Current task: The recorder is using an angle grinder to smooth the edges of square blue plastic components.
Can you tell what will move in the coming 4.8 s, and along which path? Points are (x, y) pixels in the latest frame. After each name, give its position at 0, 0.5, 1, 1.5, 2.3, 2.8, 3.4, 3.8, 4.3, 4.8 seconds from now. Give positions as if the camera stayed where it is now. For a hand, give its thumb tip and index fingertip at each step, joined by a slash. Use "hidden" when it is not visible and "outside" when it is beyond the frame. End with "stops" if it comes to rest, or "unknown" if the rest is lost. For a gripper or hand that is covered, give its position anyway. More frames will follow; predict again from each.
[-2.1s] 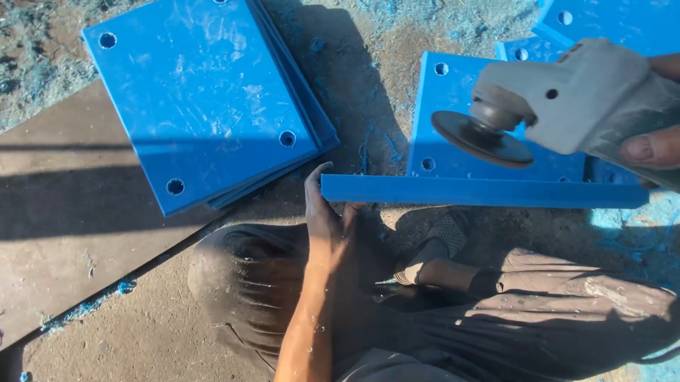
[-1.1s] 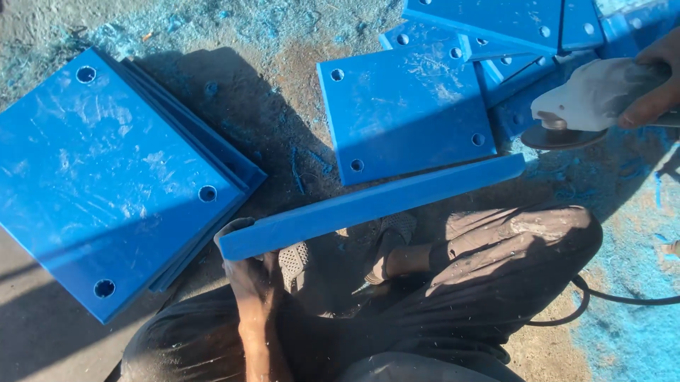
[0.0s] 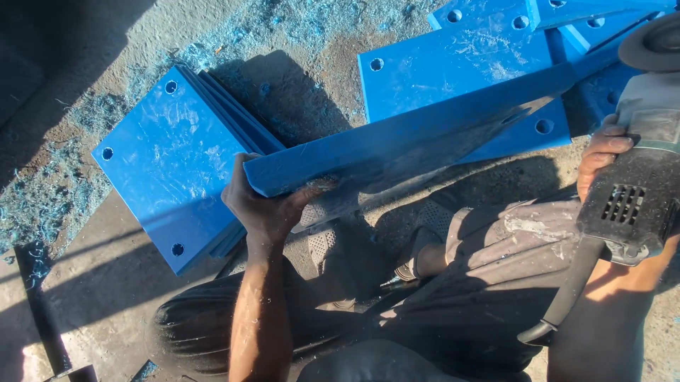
angle grinder: (648, 143) (662, 203) outside (584, 182) (413, 184) outside (472, 162) (367, 134) (632, 93) outside
square blue plastic plate: (414, 143) (352, 163) (410, 161) (404, 166) (403, 163) (409, 165) (425, 160) (404, 175) (418, 181) (412, 186)
left hand: (318, 191)/(268, 168) (488, 138)/(450, 68) (531, 108)/(535, 94) (296, 206)/(269, 185) (316, 197)/(299, 183) (318, 197)/(305, 185) (318, 193)/(302, 183) (317, 199)/(298, 183) (315, 209)/(299, 188) (320, 212)/(305, 197)
right hand: (628, 142)/(627, 145) outside/(675, 145) outside (604, 177)/(587, 161) (413, 222)/(429, 160) outside (459, 212)/(498, 149) (338, 156)/(374, 127) (614, 121)/(662, 94) outside

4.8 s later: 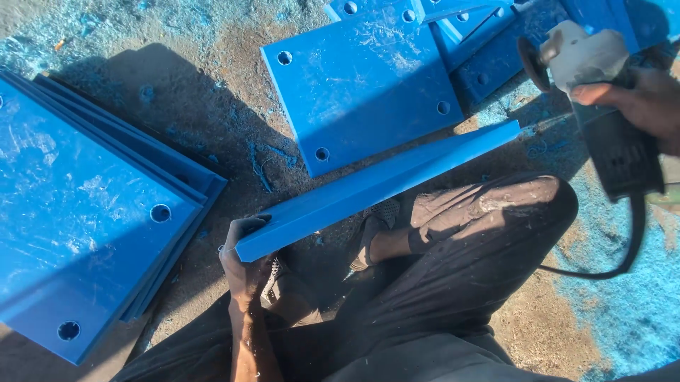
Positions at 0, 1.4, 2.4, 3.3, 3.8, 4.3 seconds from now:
angle grinder: (603, 101) (581, 182) (471, 120) (542, 111) (637, 112) (352, 228)
square blue plastic plate: (377, 189) (341, 189) (334, 206) (331, 203) (367, 181) (382, 166)
left hand: (284, 235)/(262, 223) (470, 141)/(493, 88) (268, 246)/(212, 224) (267, 253)/(236, 242) (273, 237)/(246, 230) (264, 245)/(239, 240)
right hand: (590, 97)/(590, 95) (615, 172)/(579, 146) (454, 197)/(455, 129) (544, 168)/(528, 146) (591, 153)/(608, 110) (367, 282)/(364, 180)

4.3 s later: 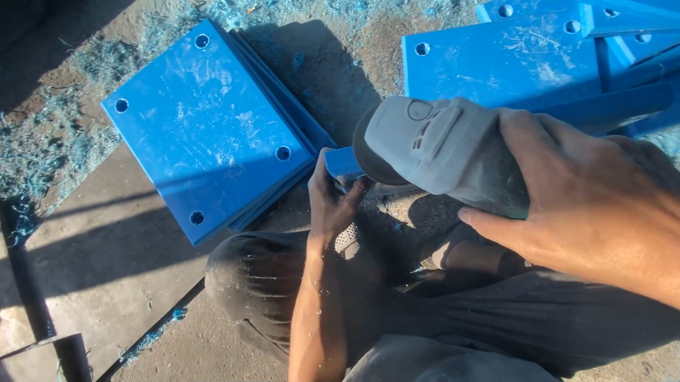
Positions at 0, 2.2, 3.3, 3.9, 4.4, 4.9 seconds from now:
angle grinder: (478, 159) outside outside outside (672, 224) (669, 229)
square blue plastic plate: (510, 127) (470, 182) (462, 195) (475, 171) (469, 172) (466, 171)
left hand: (372, 175)/(352, 165) (376, 207)/(348, 177) (360, 226)/(341, 202) (361, 195)/(337, 189) (479, 184)/(437, 165) (484, 195)/(427, 175)
right hand: (474, 214)/(507, 115) (660, 165)/outside outside outside outside/(669, 181) outside

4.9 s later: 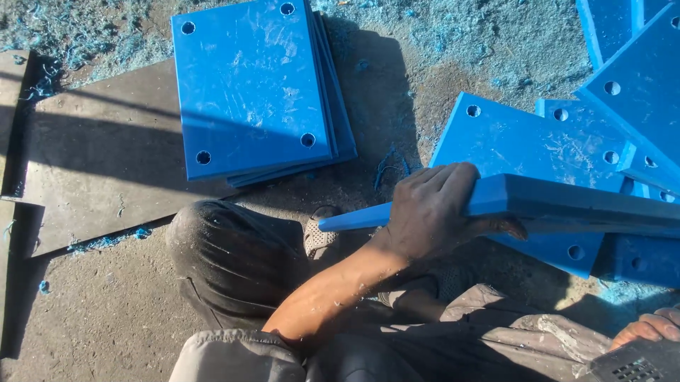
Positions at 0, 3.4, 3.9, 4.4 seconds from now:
square blue plastic plate: (505, 207) (534, 270) (578, 283) (543, 271)
left hand: (509, 235)/(467, 193) (615, 301)/(623, 289) (459, 245)/(453, 204) (441, 231)/(431, 212)

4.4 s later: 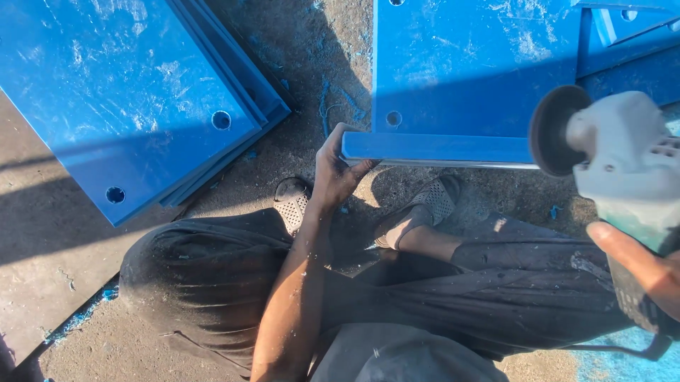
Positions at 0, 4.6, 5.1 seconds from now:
square blue plastic plate: (499, 152) (80, 108) (80, 108)
square blue plastic plate: (476, 58) (487, 80) (496, 97)
left hand: (381, 157)/(365, 141) (431, 24)/outside (436, 54)/(416, 44)

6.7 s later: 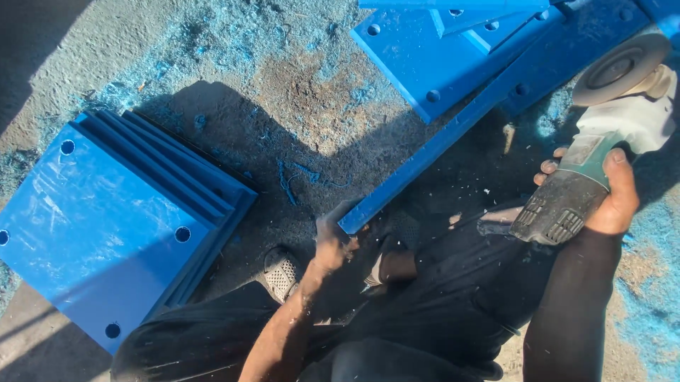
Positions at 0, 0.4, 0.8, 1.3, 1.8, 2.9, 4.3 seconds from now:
angle grinder: (595, 159) (569, 168) (500, 159) (407, 193) (390, 192) (373, 212) (483, 161)
square blue plastic plate: (452, 133) (435, 132) (426, 138) (412, 137) (409, 143) (422, 134) (431, 144)
left hand: (365, 233)/(360, 204) (334, 200)/(324, 185) (328, 208)/(321, 189) (329, 210)/(319, 195) (333, 211)/(322, 195) (331, 209)/(319, 197) (332, 213)/(327, 203)
right hand: (622, 169)/(582, 154) (541, 187)/(579, 151) (483, 188)/(529, 141) (402, 227)/(417, 173) (387, 234)/(403, 170) (378, 246)/(391, 182) (479, 195)/(519, 145)

